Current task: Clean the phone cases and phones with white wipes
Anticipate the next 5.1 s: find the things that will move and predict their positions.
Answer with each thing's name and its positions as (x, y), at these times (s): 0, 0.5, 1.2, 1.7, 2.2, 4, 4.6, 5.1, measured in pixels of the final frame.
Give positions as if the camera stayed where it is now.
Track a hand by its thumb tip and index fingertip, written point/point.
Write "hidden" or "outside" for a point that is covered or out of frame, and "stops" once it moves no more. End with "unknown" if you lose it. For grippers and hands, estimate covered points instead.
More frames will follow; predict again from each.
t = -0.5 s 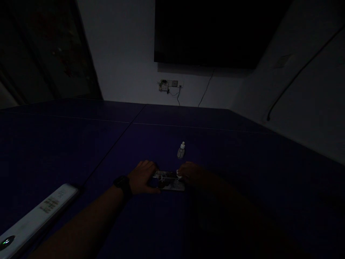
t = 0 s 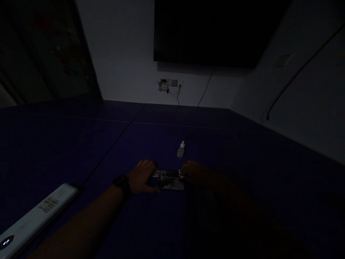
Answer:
white wipe: (181, 173) (179, 174) (176, 175) (170, 174) hidden (169, 172) (163, 173) (170, 174)
left hand: (161, 194)/(158, 174) (161, 194)/(158, 174) (154, 195)/(153, 172) stops

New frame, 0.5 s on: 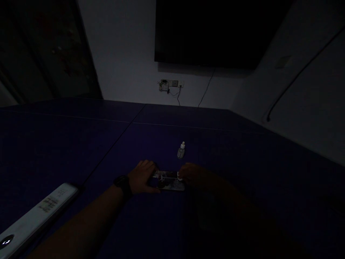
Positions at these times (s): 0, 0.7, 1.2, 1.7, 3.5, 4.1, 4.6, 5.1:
white wipe: (179, 175) (176, 175) (170, 175) hidden (169, 172) (163, 173) (170, 175) (178, 175)
left hand: (161, 195)/(158, 175) (154, 196)/(153, 173) stops

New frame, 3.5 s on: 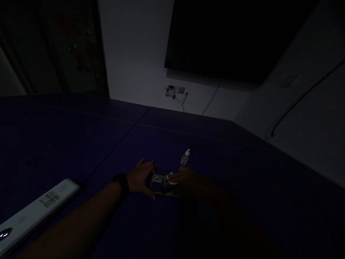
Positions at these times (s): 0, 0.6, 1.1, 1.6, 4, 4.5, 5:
white wipe: (171, 178) (166, 179) (172, 181) (180, 182) hidden (182, 194) (185, 194)
right hand: (175, 189)/(169, 188) (169, 188)/(162, 189) (179, 188)/(169, 190) (187, 187)/(181, 188) unknown

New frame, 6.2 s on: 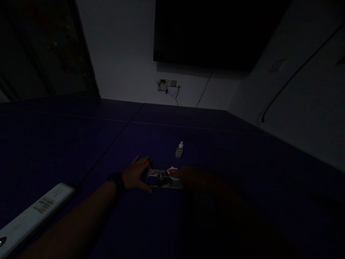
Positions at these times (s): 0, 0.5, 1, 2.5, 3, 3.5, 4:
white wipe: (173, 173) (174, 172) (175, 172) (158, 172) stops
left hand: (151, 195)/(151, 173) (152, 195)/(151, 173) (152, 195)/(151, 173) (153, 197)/(152, 172) (153, 196)/(152, 172) (154, 196)/(153, 171) (155, 195)/(156, 168)

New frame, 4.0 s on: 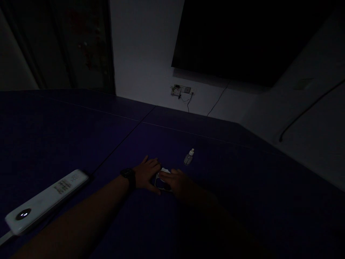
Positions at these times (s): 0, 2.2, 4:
white wipe: (165, 173) (168, 187) (190, 187)
right hand: (167, 185)/(158, 178) (170, 197)/(162, 195) (188, 190)/(193, 198)

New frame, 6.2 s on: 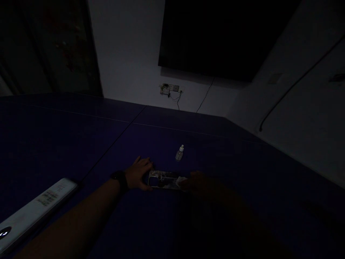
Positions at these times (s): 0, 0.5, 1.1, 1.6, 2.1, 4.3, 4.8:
white wipe: hidden (182, 183) (180, 181) (172, 182) (164, 182) (184, 185) (182, 185)

